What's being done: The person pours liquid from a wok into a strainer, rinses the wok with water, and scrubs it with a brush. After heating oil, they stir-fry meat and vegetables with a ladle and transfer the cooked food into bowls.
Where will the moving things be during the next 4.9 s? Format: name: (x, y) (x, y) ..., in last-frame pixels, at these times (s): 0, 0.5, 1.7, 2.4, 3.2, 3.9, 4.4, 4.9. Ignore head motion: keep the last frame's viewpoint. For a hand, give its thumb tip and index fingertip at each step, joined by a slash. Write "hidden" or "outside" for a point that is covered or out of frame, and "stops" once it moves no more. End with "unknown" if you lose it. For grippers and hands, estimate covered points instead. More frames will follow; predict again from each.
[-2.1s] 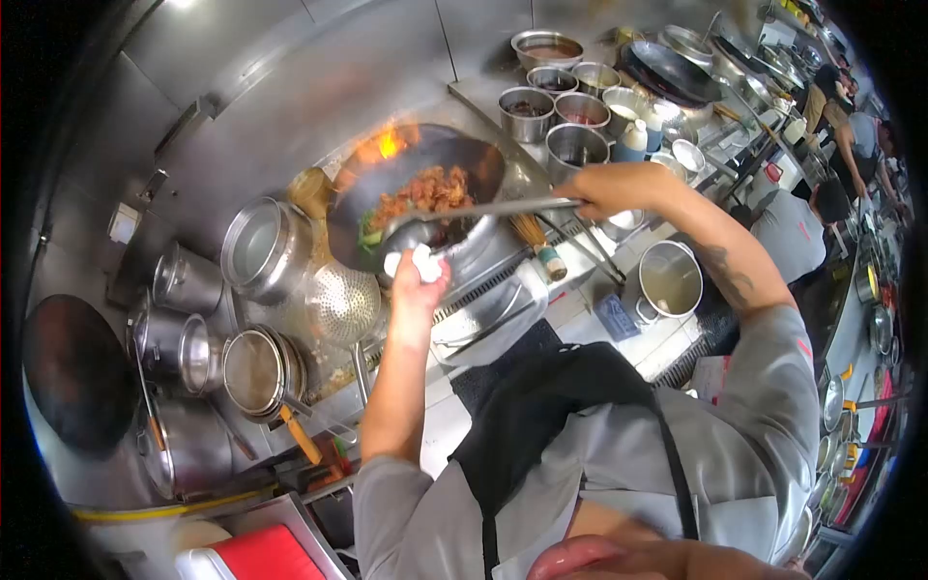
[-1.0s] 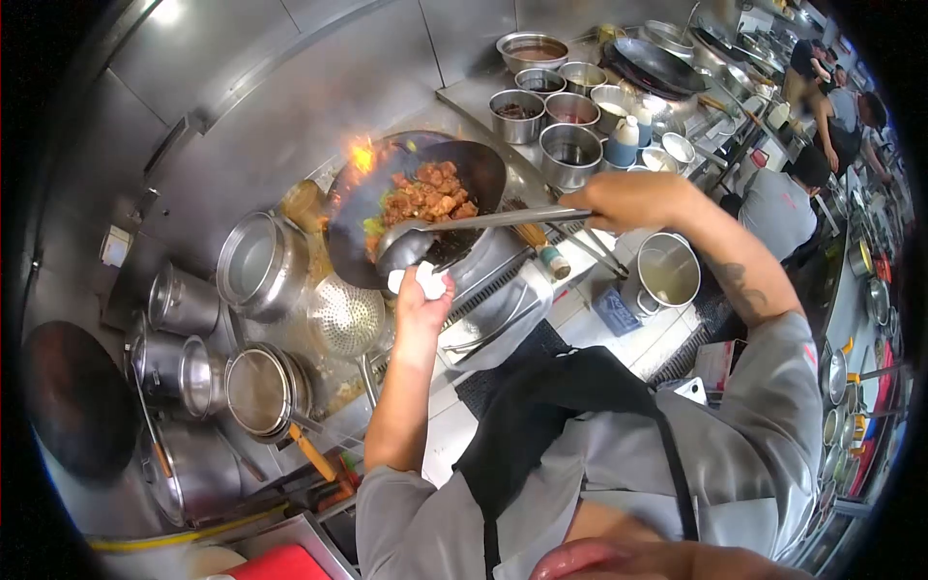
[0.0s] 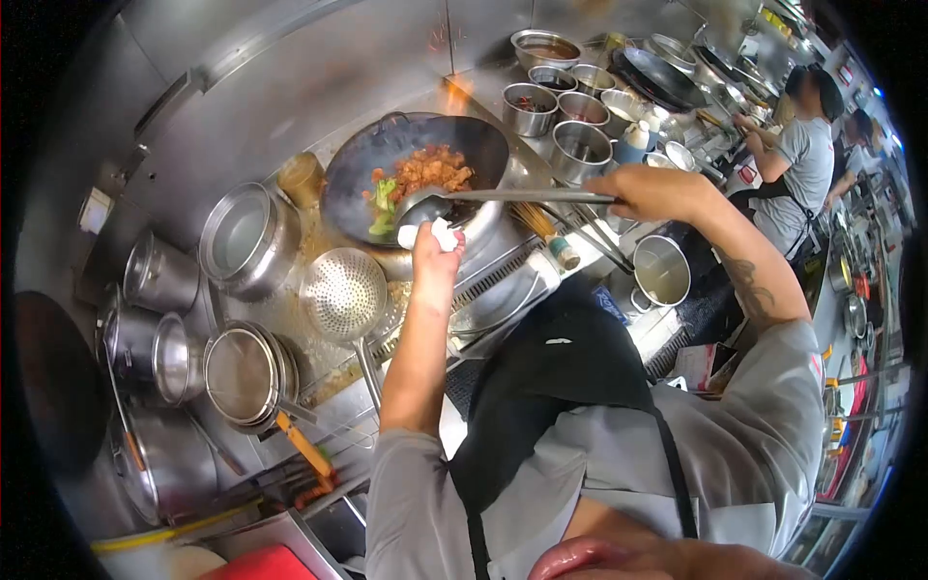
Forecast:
black wok: (413, 180) (432, 192) (428, 169) (447, 179) (435, 183) (439, 182) (429, 178) (479, 218)
long steel ladle with wooden handle: (500, 196) (483, 182) (525, 146) (520, 192) (514, 151) (535, 182) (538, 192) (654, 285)
white folded cloth: (431, 235) (459, 284) (438, 237) (439, 268) (440, 265) (439, 269) (435, 260) (439, 319)
stir-fried meat and greens: (419, 178) (417, 139) (430, 172) (455, 199) (447, 200) (459, 197) (447, 194) (494, 238)
left hand: (427, 220)/(433, 217) (461, 267)/(467, 267) (436, 221)/(441, 220) (445, 257)/(448, 256) (446, 253)/(446, 253) (443, 254)/(446, 256) (439, 247)/(441, 246) (445, 301)/(449, 306)
right hand: (625, 219)/(593, 199) (572, 198)/(554, 185) (581, 213)/(574, 186) (541, 223)/(533, 222) (563, 212)/(557, 193) (571, 219)/(568, 221) (567, 235)/(564, 227) (668, 355)/(657, 330)

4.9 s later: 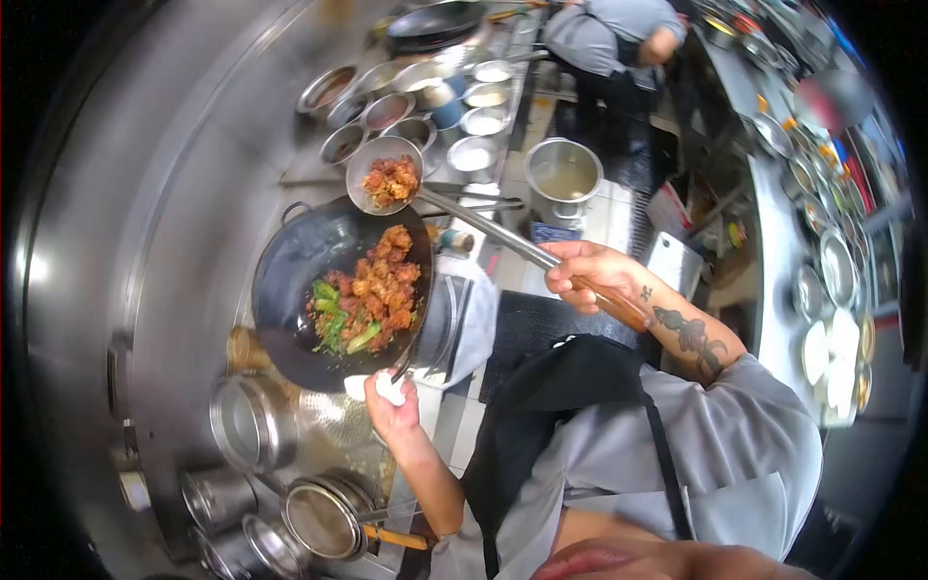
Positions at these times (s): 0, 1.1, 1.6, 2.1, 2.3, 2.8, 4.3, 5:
black wok: (344, 294) (712, 295) (746, 307) (731, 292) (720, 292) (709, 247) (717, 286) (717, 279)
long steel ladle with wooden handle: (490, 229) (844, 411) (842, 396) (819, 365) (810, 352) (793, 312) (781, 370) (790, 386)
white folded cloth: (380, 387) (631, 377) (676, 382) (667, 360) (651, 377) (655, 330) (652, 344) (649, 335)
stir-fried meat and greens: (367, 297) (714, 318) (744, 329) (734, 312) (725, 305) (707, 233) (722, 296) (720, 293)
left hand: (373, 372)/(379, 373) (640, 362)/(642, 366) (684, 366)/(687, 373) (675, 348)/(678, 352) (668, 359)/(668, 362) (667, 325)/(667, 327) (661, 337)/(661, 342) (661, 324)/(662, 330)
right hand: (557, 274)/(533, 259) (819, 433)/(822, 426) (813, 425)/(827, 417) (789, 442)/(804, 414) (792, 442)/(806, 410) (778, 384)/(790, 354) (782, 428)/(776, 412) (784, 425)/(778, 411)

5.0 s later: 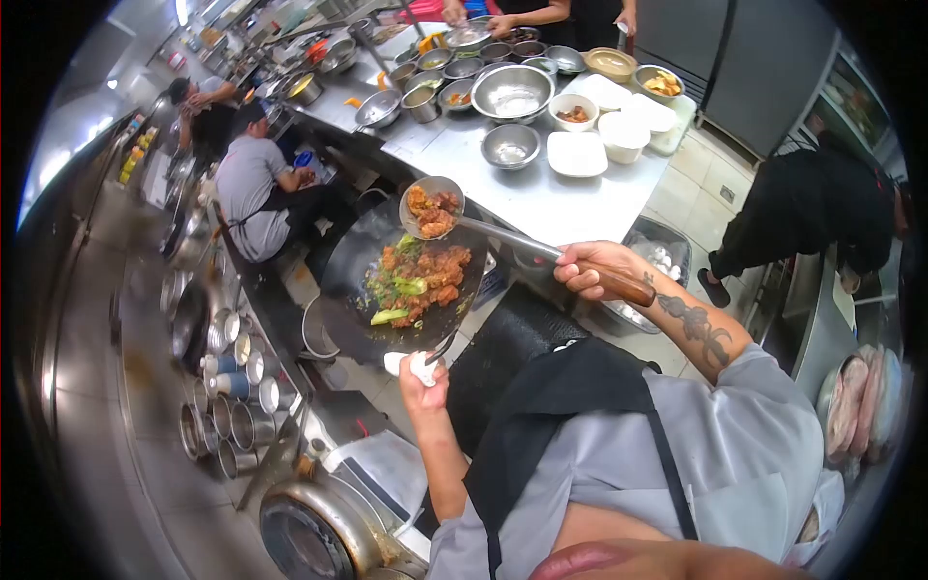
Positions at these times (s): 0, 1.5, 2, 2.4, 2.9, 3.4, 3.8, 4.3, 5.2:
black wok: (403, 278) (380, 312) (376, 335) (378, 342) (384, 339) (374, 358) (333, 348) (380, 339) (395, 271)
long steel ladle with wooden handle: (519, 242) (593, 133) (442, 257) (445, 297) (423, 282) (404, 276) (394, 268) (434, 301) (533, 200)
white folded cloth: (415, 367) (400, 400) (408, 413) (428, 422) (438, 410) (426, 412) (427, 405) (430, 408) (427, 365)
stir-fried meat and greens: (418, 278) (396, 315) (389, 329) (391, 342) (399, 336) (382, 356) (320, 340) (379, 346) (392, 276)
left hand: (412, 352)/(417, 353) (388, 389)/(393, 381) (394, 406)/(397, 397) (411, 414)/(413, 403) (424, 400)/(430, 391) (413, 402)/(416, 396) (418, 393)/(423, 392) (423, 398)/(427, 398) (420, 353)/(427, 354)
right hand: (565, 259)/(544, 264) (617, 224)/(617, 196) (532, 296)/(510, 273) (530, 298)/(501, 287) (516, 278)/(486, 266) (505, 274)/(477, 259) (480, 284)/(461, 268) (500, 302)/(479, 303) (600, 220)/(573, 224)

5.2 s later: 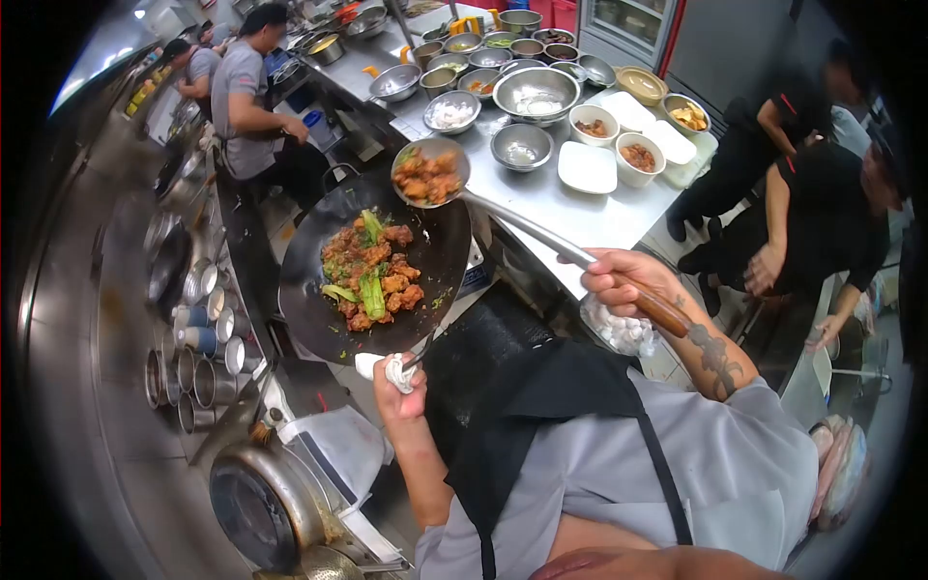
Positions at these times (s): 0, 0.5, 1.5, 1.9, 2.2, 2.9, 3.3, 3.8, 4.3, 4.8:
black wok: (374, 268) (387, 251) (360, 286) (357, 292) (354, 313) (334, 293) (307, 275) (347, 302) (354, 279) (395, 231)
long steel ladle with wooden handle: (531, 229) (639, 207) (480, 264) (425, 270) (432, 248) (391, 229) (390, 302) (415, 305) (464, 276) (552, 204)
white folded cloth: (392, 370) (390, 358) (384, 375) (384, 381) (385, 406) (366, 375) (353, 362) (377, 385) (377, 370) (396, 328)
stir-fried meat and greens: (370, 273) (383, 259) (352, 292) (345, 303) (340, 312) (326, 300) (295, 289) (337, 306) (353, 275) (390, 226)
left hand: (386, 356)/(393, 358) (385, 344)/(391, 345) (381, 363)/(386, 364) (381, 370)/(385, 370) (382, 393)/(387, 392) (365, 362)/(368, 361) (354, 350)/(359, 349) (373, 371)/(377, 372) (376, 358)/(381, 360) (394, 314)/(401, 315)
right hand: (597, 265)/(567, 263) (661, 269)/(650, 250) (602, 291)/(568, 262) (520, 303)/(491, 275) (523, 294)/(497, 263) (477, 261)/(451, 232) (442, 340)/(431, 330) (482, 334)/(471, 328) (520, 287)/(498, 295) (604, 226)/(568, 230)

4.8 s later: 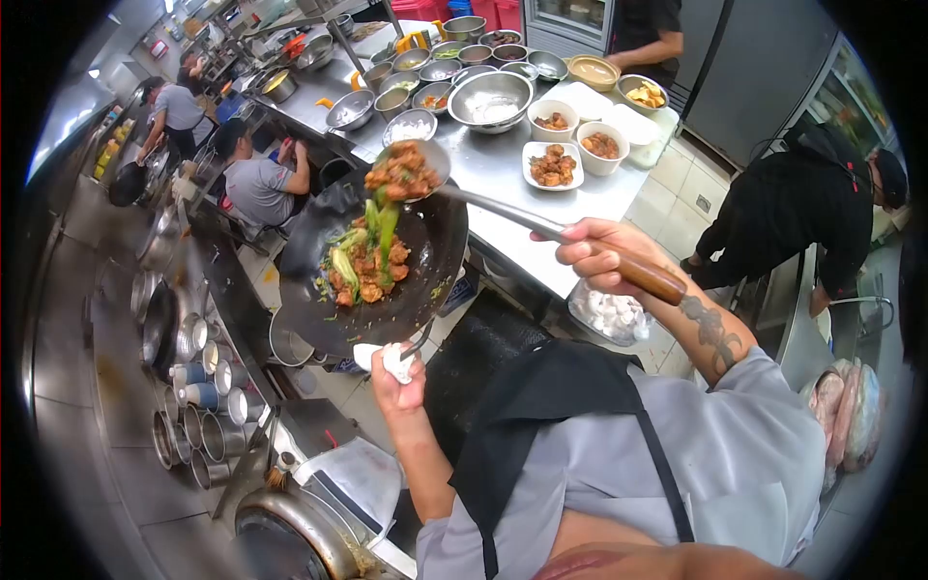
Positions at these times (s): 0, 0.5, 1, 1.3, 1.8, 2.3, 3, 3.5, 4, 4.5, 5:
black wok: (371, 265) (378, 233) (375, 238) (370, 246) (368, 249) (367, 260) (362, 298) (341, 335) (346, 342) (350, 326) (351, 320)
long steel ladle with wooden handle: (519, 217) (631, 136) (668, 86) (643, 106) (636, 112) (632, 92) (475, 204) (385, 261) (408, 293) (424, 292) (415, 276)
white folded cloth: (389, 360) (382, 342) (382, 349) (382, 359) (388, 367) (388, 370) (400, 389) (388, 409) (391, 417) (390, 406) (390, 403)
stir-fried meat and greens: (365, 261) (370, 236) (371, 239) (367, 250) (366, 263) (369, 266) (354, 305) (332, 340) (340, 353) (344, 335) (345, 328)
left hand: (384, 346)/(391, 346) (378, 328)/(386, 327) (375, 336)/(384, 333) (374, 348)/(379, 350) (377, 355)/(383, 352) (377, 355)/(387, 351) (392, 377)/(399, 377) (384, 398)/(389, 396) (388, 406)/(391, 406) (385, 393)/(388, 393) (384, 392)/(391, 390)
right hand: (574, 231)/(539, 240) (691, 178)/(658, 177) (691, 116)/(691, 119) (652, 140)/(652, 140) (653, 153)/(652, 138) (653, 139)/(653, 119) (553, 278)/(545, 254) (456, 282)/(436, 261) (462, 296)/(464, 296) (477, 311)/(464, 308) (521, 287)/(483, 268)

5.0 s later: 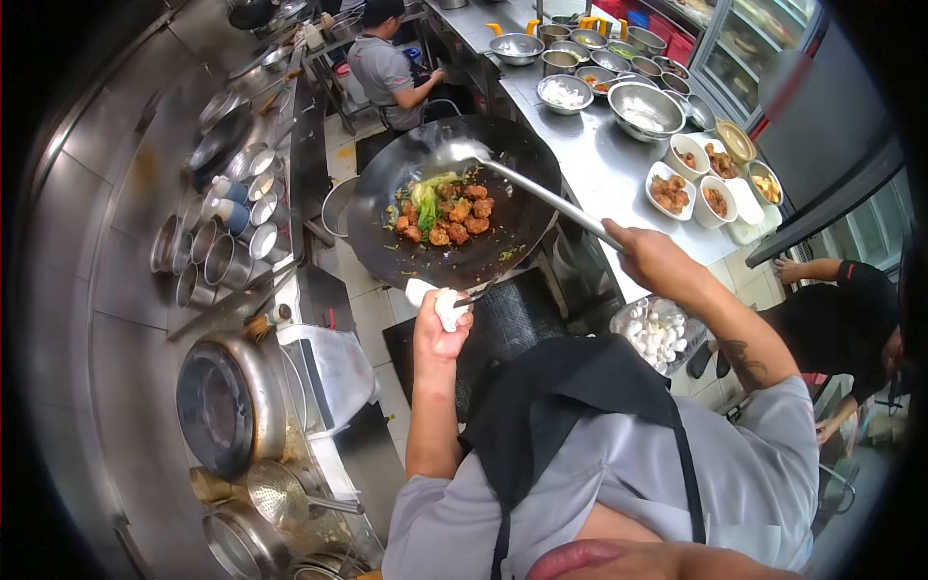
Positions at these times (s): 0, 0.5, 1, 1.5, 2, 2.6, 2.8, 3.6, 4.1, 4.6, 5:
black wok: (452, 204) (458, 208) (464, 202) (451, 209) (430, 189) (454, 206) (456, 206) (490, 178) (522, 170) (541, 166) (555, 163)
long steel ladle with wooden handle: (545, 196) (500, 202) (553, 222) (520, 196) (539, 182) (503, 260) (522, 241) (598, 219) (764, 235) (764, 251) (775, 238)
white folded cloth: (441, 302) (443, 307) (438, 303) (434, 303) (431, 265) (444, 288) (445, 291) (460, 269) (469, 267) (492, 264) (511, 258)
stir-fried meat and greens: (442, 209) (441, 215) (452, 215) (439, 215) (418, 188) (426, 233) (433, 214) (478, 166) (511, 163) (535, 162) (548, 159)
left hand: (441, 289)/(449, 290) (446, 294)/(452, 296) (437, 288)/(445, 290) (433, 291)/(440, 291) (432, 251)/(437, 250) (450, 275)/(453, 279) (450, 280)/(455, 282) (463, 257)/(469, 261) (472, 253)/(479, 255) (494, 247)/(500, 251) (512, 244)/(519, 247)
right hand: (630, 259)/(609, 224) (571, 245)/(548, 217) (609, 267)/(599, 254) (578, 260)/(572, 243) (578, 238)/(574, 212) (543, 282)/(538, 282) (581, 286)/(562, 276) (643, 261)/(621, 253) (775, 276)/(762, 262) (751, 284)/(758, 273) (756, 282)/(763, 267)

